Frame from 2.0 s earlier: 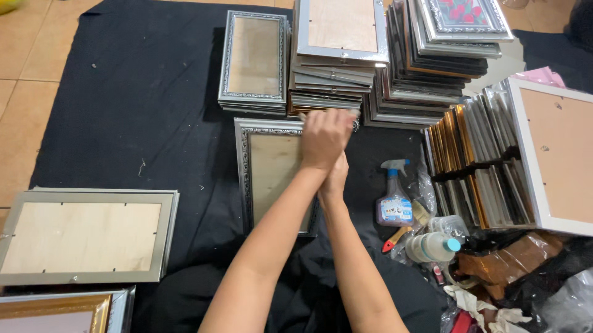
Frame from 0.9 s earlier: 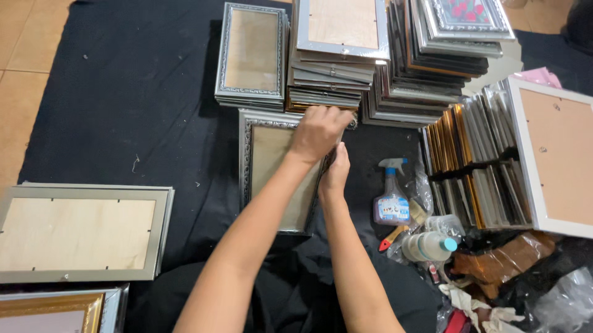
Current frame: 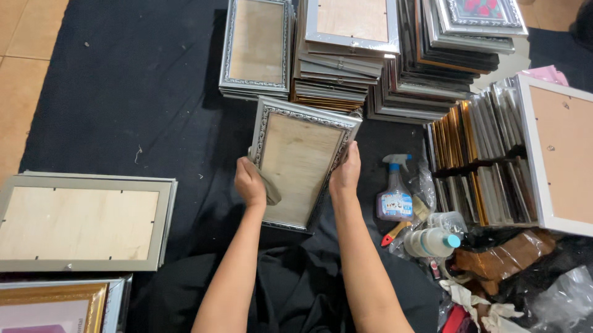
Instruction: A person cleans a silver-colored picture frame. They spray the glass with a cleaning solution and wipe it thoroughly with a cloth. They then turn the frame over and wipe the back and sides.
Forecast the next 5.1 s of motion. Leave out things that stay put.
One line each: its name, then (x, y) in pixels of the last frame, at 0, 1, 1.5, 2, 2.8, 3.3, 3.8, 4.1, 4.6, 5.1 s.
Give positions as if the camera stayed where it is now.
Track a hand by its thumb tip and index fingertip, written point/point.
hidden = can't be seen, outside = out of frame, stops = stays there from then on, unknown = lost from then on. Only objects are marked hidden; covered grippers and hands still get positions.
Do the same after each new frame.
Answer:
ornate silver picture frame: (298, 166) (291, 172) stops
beige cleaning cloth: (266, 184) (292, 146) (300, 146) (308, 147) (227, 165) (317, 145) (288, 144) (268, 150) (237, 159) (239, 154)
left hand: (244, 159)/(249, 160) (313, 147)/(301, 150) (378, 157)/(374, 155) (338, 150)/(334, 150) (215, 131)/(215, 141) (354, 143)/(348, 141) (321, 151)/(316, 151) (259, 144)/(255, 140) (231, 135)/(230, 143) (227, 115)/(223, 128)
right hand: (355, 138)/(346, 132) (383, 161)/(363, 172) (370, 160)/(357, 164) (369, 159)/(356, 160) (367, 158)/(356, 157) (368, 158)/(354, 165) (367, 159)/(357, 157) stops

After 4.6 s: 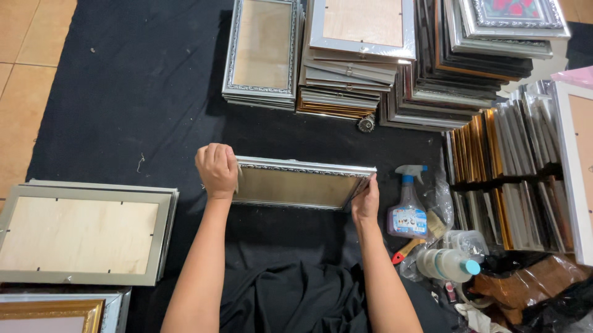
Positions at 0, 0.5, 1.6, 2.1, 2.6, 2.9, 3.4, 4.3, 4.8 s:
beige cleaning cloth: (235, 172) (238, 166) (232, 160) (236, 156) (344, 156) (323, 156) (291, 156) (250, 146) hidden
left hand: (229, 147)/(229, 155) (225, 125)/(222, 139) (219, 131)/(220, 149) (218, 132)/(223, 145) (350, 149)/(340, 149) (378, 165)/(363, 165) (291, 161)/(288, 157) (242, 138)/(238, 147) (380, 160)/(369, 164)

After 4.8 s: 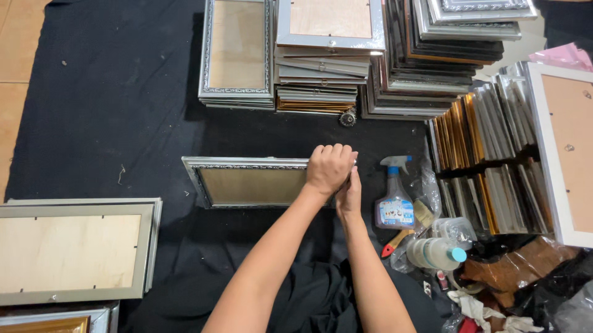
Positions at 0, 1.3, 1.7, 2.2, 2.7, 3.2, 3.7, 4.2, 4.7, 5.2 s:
ornate silver picture frame: (269, 183) (273, 177) (253, 154) (280, 174) (275, 171) (278, 172) (283, 169) stops
beige cleaning cloth: hidden (211, 187) (207, 131) (278, 129) (338, 120) (249, 123) (315, 102) (296, 111) (279, 119) (250, 147)
left hand: (356, 152)/(345, 158) (179, 171)/(198, 171) (185, 92)/(193, 108) (282, 96)/(269, 108) (348, 99)/(334, 103) (242, 95)/(238, 99) (342, 110)/(334, 101) (318, 97)/(300, 101) (291, 93)/(277, 99) (231, 129)/(231, 130)
right hand: (356, 160)/(346, 159) (364, 157)/(347, 150) (348, 174)/(334, 177) (326, 159)/(312, 155) (324, 165)/(313, 160) (322, 164)/(313, 161) (326, 162)/(316, 159) (325, 165)/(314, 162) (324, 164)/(315, 158) (326, 163)/(319, 157)

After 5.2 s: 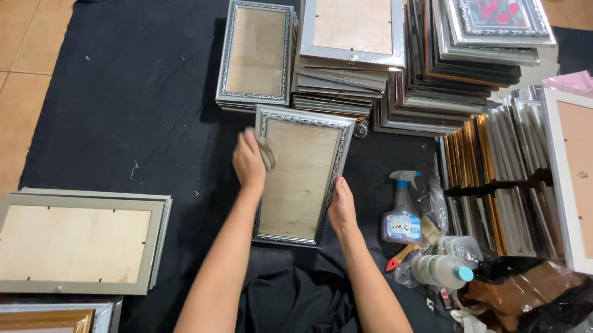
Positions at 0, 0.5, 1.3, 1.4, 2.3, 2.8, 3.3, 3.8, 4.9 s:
ornate silver picture frame: (297, 177) (297, 176) (294, 168) (287, 171) (288, 190) stops
beige cleaning cloth: (265, 152) (265, 144) (260, 167) (260, 164) (273, 174) (341, 169) (340, 166) (242, 170) (258, 157)
left hand: (249, 133)/(248, 134) (248, 121)/(249, 124) (260, 137)/(247, 152) (266, 137)/(249, 148) (279, 152)/(266, 159) (347, 160)/(335, 163) (345, 173)/(334, 165) (249, 165)/(233, 161) (300, 157)/(285, 163)
right hand: (339, 173)/(332, 166) (338, 172)/(330, 165) (354, 177)/(345, 178) (377, 180)/(374, 179) (369, 172)/(358, 172) (367, 175)/(359, 173) stops

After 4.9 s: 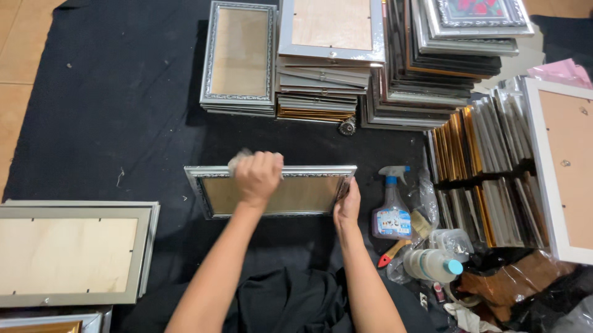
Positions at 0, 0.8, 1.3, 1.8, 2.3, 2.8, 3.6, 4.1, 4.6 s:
beige cleaning cloth: (241, 161) (294, 170) (213, 168) (281, 163) (295, 164) (219, 168) (156, 132) (244, 152) (345, 177)
left hand: (283, 159)/(269, 165) (319, 165)/(308, 165) (200, 145)/(201, 157) (322, 149)/(312, 159) (339, 167)/(326, 165) (215, 148)/(208, 158) (96, 115)/(129, 114) (256, 146)/(242, 152) (360, 167)/(343, 163)

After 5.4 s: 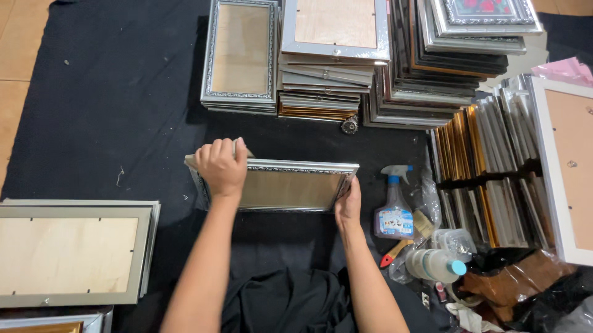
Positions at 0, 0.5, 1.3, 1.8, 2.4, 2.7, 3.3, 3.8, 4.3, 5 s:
beige cleaning cloth: (227, 152) (179, 154) (282, 160) (193, 150) (198, 178) (204, 165) (214, 203) (202, 228) (219, 212) (223, 227)
left hand: (239, 138)/(232, 155) (157, 126)/(156, 143) (339, 163)/(325, 164) (175, 144)/(179, 145) (177, 172)/(189, 173) (178, 154)/(191, 157) (198, 190)/(200, 194) (201, 207)/(198, 204) (208, 184)/(204, 183) (204, 200)/(208, 205)
right hand: (352, 170)/(345, 169) (351, 171)/(347, 170) (352, 172)/(347, 170) (351, 173)/(347, 171) (351, 173)/(347, 172) (350, 171)/(345, 170) (352, 171)/(345, 169) (353, 172)/(347, 170) (353, 170)/(348, 171) (339, 170)/(336, 164)

